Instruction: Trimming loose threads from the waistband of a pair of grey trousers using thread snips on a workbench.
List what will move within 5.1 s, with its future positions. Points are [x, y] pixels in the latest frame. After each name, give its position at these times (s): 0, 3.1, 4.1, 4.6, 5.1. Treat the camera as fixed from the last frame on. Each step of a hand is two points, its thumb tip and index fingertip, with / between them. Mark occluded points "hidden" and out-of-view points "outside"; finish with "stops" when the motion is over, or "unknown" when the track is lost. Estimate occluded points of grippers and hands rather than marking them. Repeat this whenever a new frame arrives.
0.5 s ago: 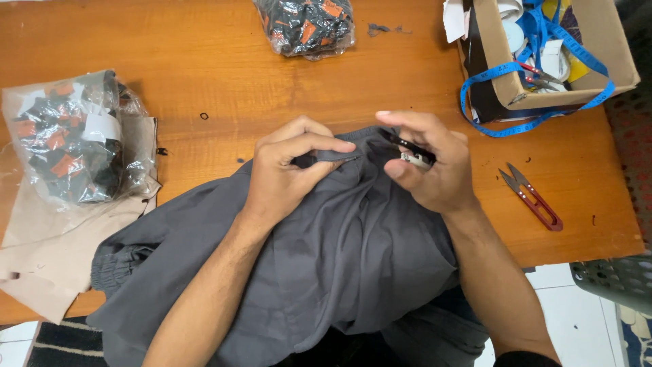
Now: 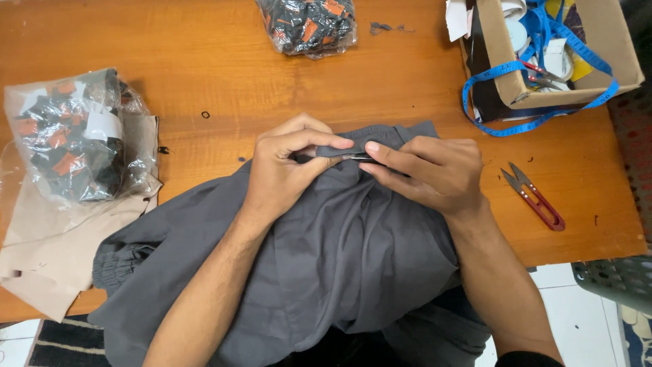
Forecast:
left hand: [349, 152]/[348, 145] [350, 163]/[348, 149] [351, 165]/[349, 148] [353, 169]/[351, 151] [354, 171]/[352, 154]
right hand: [373, 152]/[372, 135] [375, 155]/[378, 149] [375, 157]/[377, 152] [372, 160]/[375, 148] [373, 158]/[372, 155]

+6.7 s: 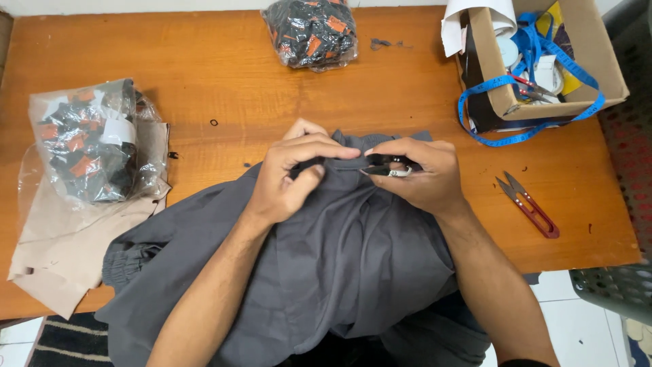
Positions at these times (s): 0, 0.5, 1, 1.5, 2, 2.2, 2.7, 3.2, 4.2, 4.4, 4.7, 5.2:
black thread snips: [391, 165] [399, 158] [403, 148] [390, 163] [394, 155] [394, 157] [393, 162] [392, 163] [408, 158] [406, 159] [407, 156] [408, 140]
left hand: [332, 165]/[354, 152] [323, 160]/[346, 136] [345, 162]/[345, 144] [347, 161]/[345, 139] [353, 165]/[351, 143] [356, 167]/[355, 155] [354, 165]/[362, 153] [349, 160]/[353, 155] [360, 177]/[345, 165] [349, 165]/[347, 160] [345, 160]/[348, 149] [352, 163]/[356, 153]
right hand: [370, 159]/[372, 155] [373, 154]/[378, 148] [378, 155]/[387, 139] [367, 155]/[369, 147] [367, 160]/[370, 139] [360, 162]/[365, 153] [356, 164]/[361, 157] [357, 164]/[360, 156] [374, 160]/[380, 154] [380, 161]/[383, 153] [383, 160]/[386, 150] [387, 148]/[385, 136]

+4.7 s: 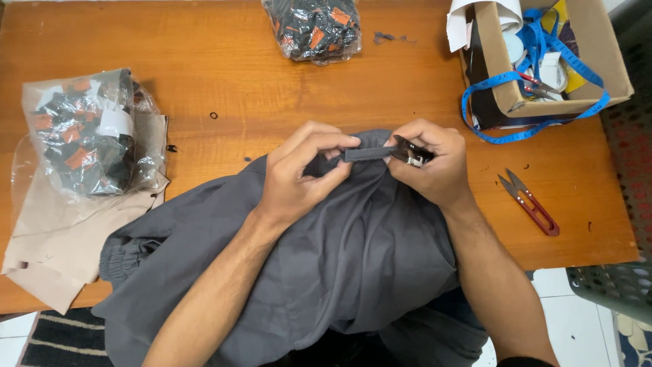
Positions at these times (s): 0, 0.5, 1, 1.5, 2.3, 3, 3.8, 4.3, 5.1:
black thread snips: [412, 152] [413, 135] [419, 157] [394, 163] [390, 162] [408, 160] [412, 154] [427, 153] [388, 168]
left hand: [350, 155]/[354, 144] [357, 158]/[362, 148] [356, 161]/[360, 149] [359, 166]/[361, 158] [361, 169]/[363, 159] [360, 168]/[361, 160] [338, 141]/[357, 160] [352, 156]/[360, 149] [358, 164]/[362, 153]
right hand: [387, 155]/[391, 146] [392, 144]/[390, 131] [380, 168]/[396, 130] [374, 160]/[378, 142] [375, 159]/[375, 144] [383, 156]/[389, 135] [380, 160]/[386, 154] [388, 161]/[404, 124] [380, 163]/[381, 153]

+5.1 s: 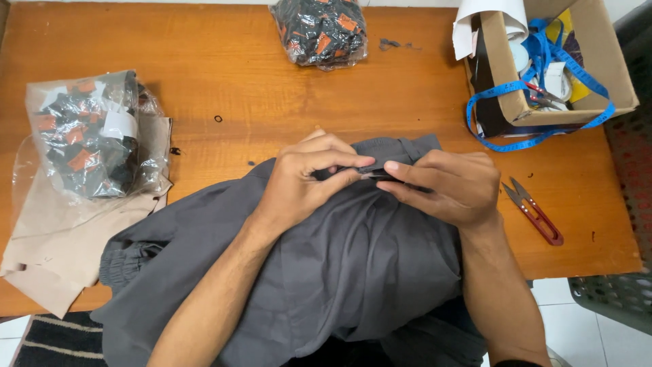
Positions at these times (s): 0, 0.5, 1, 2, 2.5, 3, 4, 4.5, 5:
black thread snips: [395, 176] [389, 178] [389, 179] [388, 178] [391, 176] [418, 152] [419, 165] [411, 161] [412, 158]
left hand: [364, 171]/[370, 161] [368, 177]/[372, 168] [368, 177]/[372, 167] [368, 177]/[373, 166] [370, 178]/[374, 166] [367, 173]/[369, 159] [356, 163]/[358, 152] [353, 156]/[357, 138] [353, 162]/[361, 136]
right hand: [387, 171]/[389, 161] [381, 173]/[380, 166] [381, 173]/[380, 167] [380, 173]/[378, 165] [385, 171]/[387, 165] [389, 161]/[396, 139] [386, 170]/[394, 161] [380, 161]/[385, 152] [382, 159]/[388, 145]

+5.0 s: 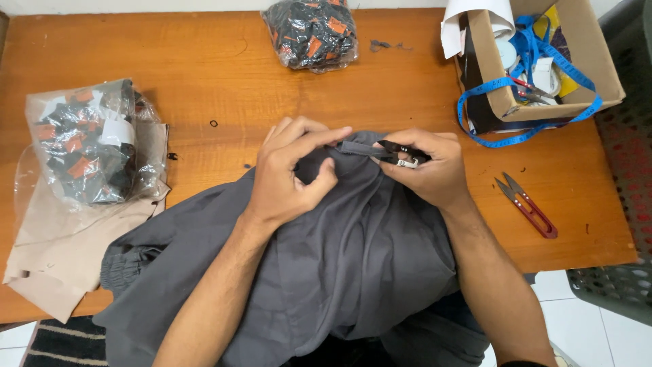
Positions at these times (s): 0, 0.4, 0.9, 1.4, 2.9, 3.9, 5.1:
grey trousers: [305, 261] [304, 261] [307, 262] [311, 262] [313, 295] [318, 300] [302, 278]
black thread snips: [401, 155] [409, 128] [402, 140] [425, 117] [479, 114] [547, 132] [477, 115]
left hand: [343, 160]/[349, 135] [336, 142]/[336, 119] [318, 136]/[321, 112] [308, 169]/[306, 148] [341, 185]/[317, 194] [253, 196]/[181, 199] [313, 159]/[309, 137]
right hand: [372, 158]/[377, 143] [382, 140]/[379, 113] [374, 150]/[379, 137] [408, 107]/[377, 123] [427, 150]/[471, 143] [486, 185]/[548, 151] [421, 164]/[470, 141]

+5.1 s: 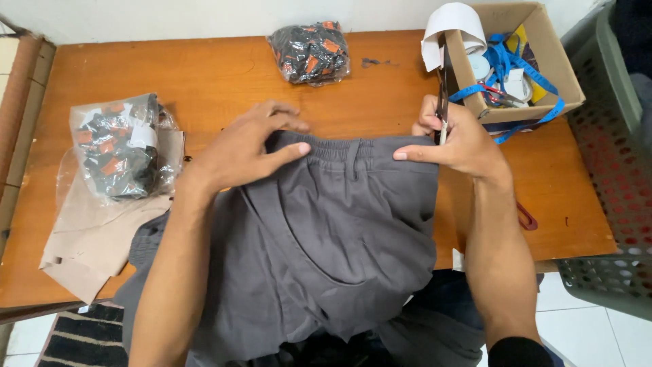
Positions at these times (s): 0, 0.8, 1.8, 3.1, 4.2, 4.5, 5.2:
grey trousers: [298, 251] [291, 246] [289, 241] stops
black thread snips: [442, 110] [445, 119] [391, 138] [379, 155] [396, 149] [392, 144] [393, 142]
left hand: [307, 149]/[304, 132] [350, 170]/[351, 158] [349, 153]/[353, 146] [348, 164]/[352, 145] [347, 166]/[352, 147] [350, 167]/[352, 150] [346, 151]/[354, 130]
right hand: [400, 153]/[438, 131] [404, 154]/[435, 135] [379, 140]/[376, 119] [362, 150]/[358, 146] [375, 145]/[374, 131] [363, 159]/[364, 132] [368, 152]/[373, 145]

